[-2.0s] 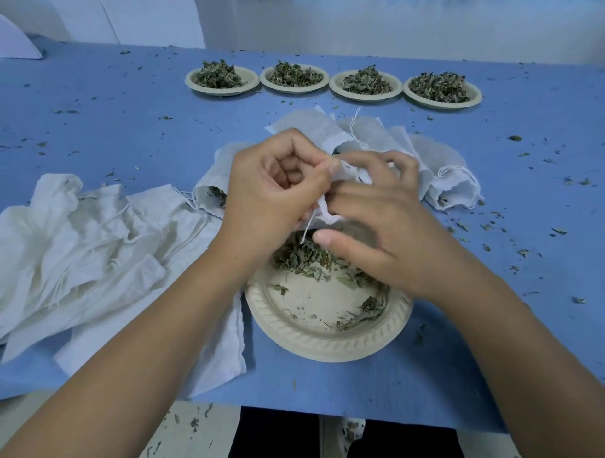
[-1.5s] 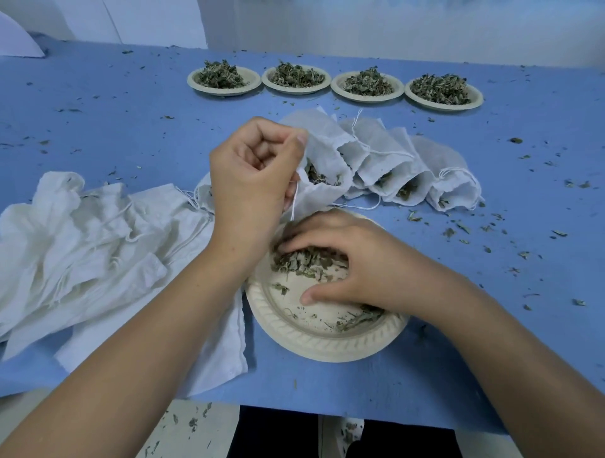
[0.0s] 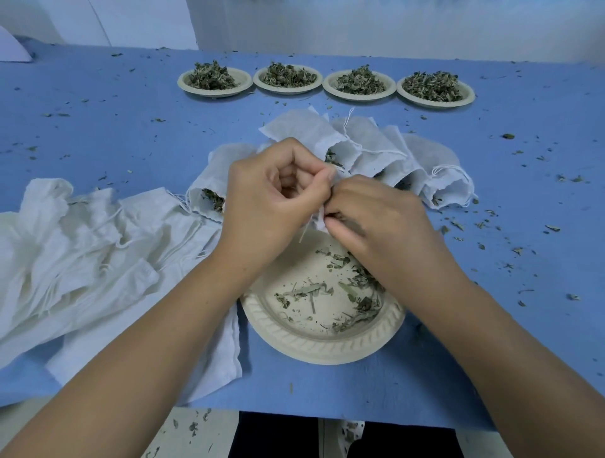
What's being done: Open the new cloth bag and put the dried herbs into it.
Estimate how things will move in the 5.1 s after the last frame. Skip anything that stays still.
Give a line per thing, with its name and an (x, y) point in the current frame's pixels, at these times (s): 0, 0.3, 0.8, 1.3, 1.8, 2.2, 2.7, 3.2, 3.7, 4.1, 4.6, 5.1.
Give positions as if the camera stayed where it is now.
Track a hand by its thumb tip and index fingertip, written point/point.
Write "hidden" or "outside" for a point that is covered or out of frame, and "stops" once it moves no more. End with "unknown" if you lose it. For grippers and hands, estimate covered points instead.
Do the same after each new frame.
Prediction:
bunch of dried herbs: hidden (327, 197) (325, 195) (324, 199) (318, 182) (318, 182) (317, 181) (319, 183) (317, 181) hidden hidden hidden
bunch of dried herbs: (352, 291) (352, 291) (352, 291) (352, 291) (352, 291) (331, 282) (315, 312) (299, 315) (320, 265) (354, 172) (330, 188) (332, 190)
left hand: (332, 167)/(329, 176) (318, 154)/(316, 165) (320, 152)/(315, 168) (322, 153)/(318, 166) (308, 143)/(305, 161) (308, 143)/(303, 159) (307, 139)/(302, 157) (307, 144)/(303, 161) (308, 144)/(303, 160) (322, 155)/(317, 169) stops
right hand: (329, 212)/(328, 217) (343, 189)/(349, 193) (332, 198)/(334, 198) (337, 184)/(333, 198) (384, 148)/(405, 239) (319, 222)/(326, 248) (323, 219)/(348, 290) (322, 336)/(274, 321) (312, 281)/(303, 275) (355, 177)/(358, 156) (337, 190)/(342, 180) (354, 184)/(330, 183)

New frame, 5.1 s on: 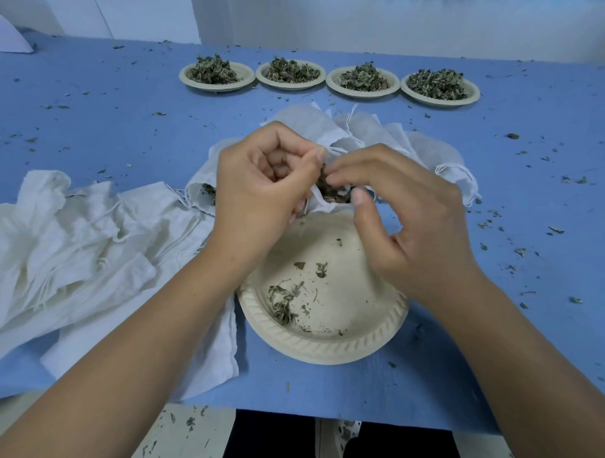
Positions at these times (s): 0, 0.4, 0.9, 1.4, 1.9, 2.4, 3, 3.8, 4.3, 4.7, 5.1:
white cloth drawstring bag: (323, 191) (315, 184) (316, 182) (321, 189) (327, 192) (329, 187) (321, 179) (323, 183) (334, 191) (333, 204) (326, 187)
bunch of dried herbs: (333, 187) (316, 174) (323, 176) (341, 188) (333, 192) (330, 189) (322, 180) (325, 183) (334, 195) hidden hidden
left hand: (321, 147)/(317, 161) (308, 138)/(305, 154) (314, 143)/(309, 158) (320, 157)/(327, 168) (328, 157)/(323, 169) (317, 145)/(312, 161) (305, 136)/(300, 154) (309, 140)/(304, 158) (322, 154)/(318, 166) (334, 166)/(331, 178) (318, 150)/(313, 164)
right hand: (355, 181)/(331, 180) (318, 200)/(322, 184) (309, 192)/(314, 206) (307, 181)/(316, 205) (338, 182)/(331, 192) (401, 177)/(362, 194) (313, 296)/(271, 279) (305, 312)/(294, 322) (369, 167)/(376, 151) (341, 193)/(329, 189) (309, 223)/(306, 205)

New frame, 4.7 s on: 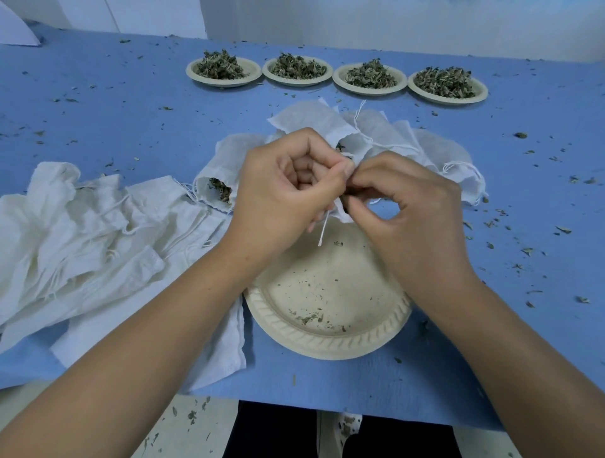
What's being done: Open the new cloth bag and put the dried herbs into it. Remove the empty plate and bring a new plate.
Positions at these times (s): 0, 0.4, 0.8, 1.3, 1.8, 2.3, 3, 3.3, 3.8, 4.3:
white cloth drawstring bag: (340, 200) (332, 183) (341, 193) (257, 105) (251, 131) (255, 106) stops
paper plate of dried herbs: (447, 87) (447, 87) (447, 87) (447, 87) (447, 87) (447, 87) (452, 87) (457, 89) (419, 129) (333, 267)
left hand: (344, 161)/(341, 173) (328, 145)/(324, 159) (351, 158)/(349, 167) (264, 103)/(257, 106) (271, 125)/(260, 127) (407, 45)/(395, 58) (391, 82)/(395, 85) (409, 62)/(411, 62) (335, 117)/(345, 119) (234, 232)/(254, 219)
right hand: (350, 189)/(338, 184) (318, 218)/(314, 200) (359, 214)/(343, 205) (258, 162)/(263, 130) (273, 177)/(269, 158) (422, 78)/(400, 81) (438, 101)/(435, 98) (455, 107)/(445, 109) (402, 174)/(386, 178) (301, 315)/(291, 309)

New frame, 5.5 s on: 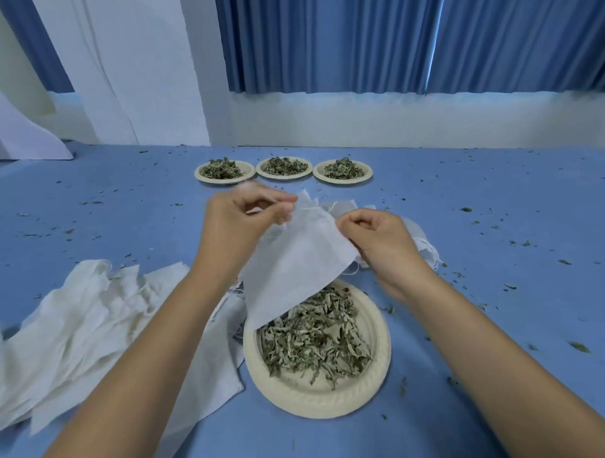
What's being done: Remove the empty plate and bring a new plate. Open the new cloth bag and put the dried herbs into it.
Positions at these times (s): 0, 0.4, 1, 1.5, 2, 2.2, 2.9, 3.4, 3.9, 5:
white cloth drawstring bag: (295, 260) (297, 277) (261, 267) (223, 220) (262, 281) (269, 279) (286, 285) (286, 276) (291, 281) (290, 284)
bunch of dried herbs: (317, 316) (317, 316) (317, 316) (301, 316) (319, 267) (308, 265) (322, 266) (319, 262) (318, 271) (311, 255)
left hand: (290, 204)/(291, 196) (317, 247)/(328, 229) (283, 227)/(271, 226) (218, 201)/(225, 195) (294, 262)/(303, 254) (301, 254)/(300, 249) (312, 249)/(308, 243) (302, 238)/(300, 234) stops
right hand: (335, 223)/(332, 228) (325, 242)/(324, 231) (296, 311)/(288, 281) (295, 324)/(287, 315) (314, 269)/(309, 256) (309, 260)/(308, 250) (320, 260)/(312, 257) (326, 253)/(317, 250) (319, 263)/(311, 265) (316, 251)/(314, 253)

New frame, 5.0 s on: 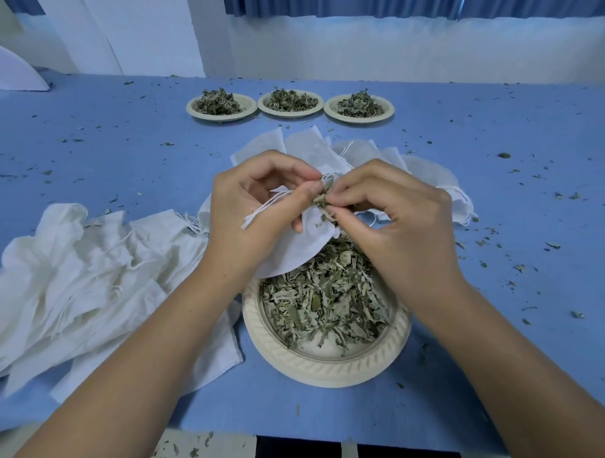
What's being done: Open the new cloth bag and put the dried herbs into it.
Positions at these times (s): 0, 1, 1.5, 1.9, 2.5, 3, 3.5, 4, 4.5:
white cloth drawstring bag: (298, 238) (292, 230) (279, 214) (287, 238) (294, 220) (290, 223) (291, 218) (299, 230) (283, 208)
bunch of dried herbs: (324, 203) (327, 205) (311, 175) (335, 216) (329, 202) (327, 195) (316, 196) hidden hidden
left hand: (320, 182)/(317, 177) (312, 173)/(309, 168) (284, 153)/(281, 147) (313, 171)/(310, 165) (306, 167)/(303, 160) (301, 162)/(295, 156) (301, 161)/(296, 155) (319, 182)/(319, 179) (274, 165)/(295, 154)
right hand: (331, 198)/(329, 201) (331, 205)/(320, 199) (312, 225)/(314, 184) (318, 222)/(314, 218) (341, 198)/(340, 197) (377, 196)/(338, 190) (322, 204)/(334, 208) (298, 243)/(290, 242) (285, 307)/(261, 261)

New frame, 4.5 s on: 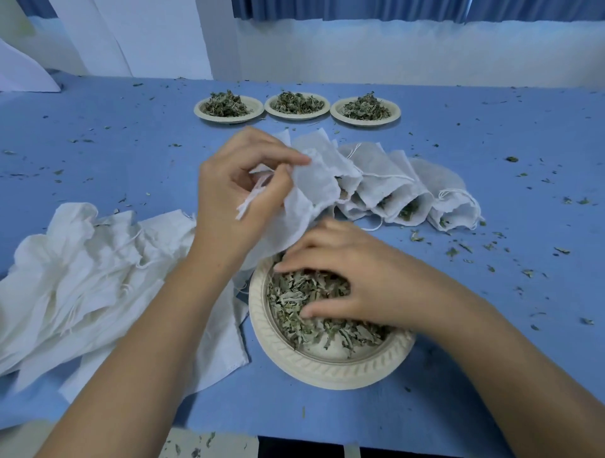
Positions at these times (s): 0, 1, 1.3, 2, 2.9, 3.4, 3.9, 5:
white cloth drawstring bag: (291, 210) (306, 235) (305, 238) (301, 236) (311, 228) (311, 227) (312, 227) (316, 243)
bunch of dried herbs: (312, 286) (344, 199) (331, 216) (321, 216) hidden hidden hidden hidden
left hand: (282, 167)/(304, 157) (286, 202)/(313, 207) (285, 196)/(309, 207) (279, 193)/(302, 204) (283, 192)/(305, 205) (282, 194)/(306, 207) (282, 193)/(306, 207) (297, 196)/(320, 210)
right hand: (292, 309)/(269, 262) (340, 196)/(346, 181) (323, 215)/(324, 200) (328, 224)/(327, 206) (413, 282)/(399, 268) (407, 244)/(398, 245) (409, 230)/(403, 231) (333, 233)/(333, 226)

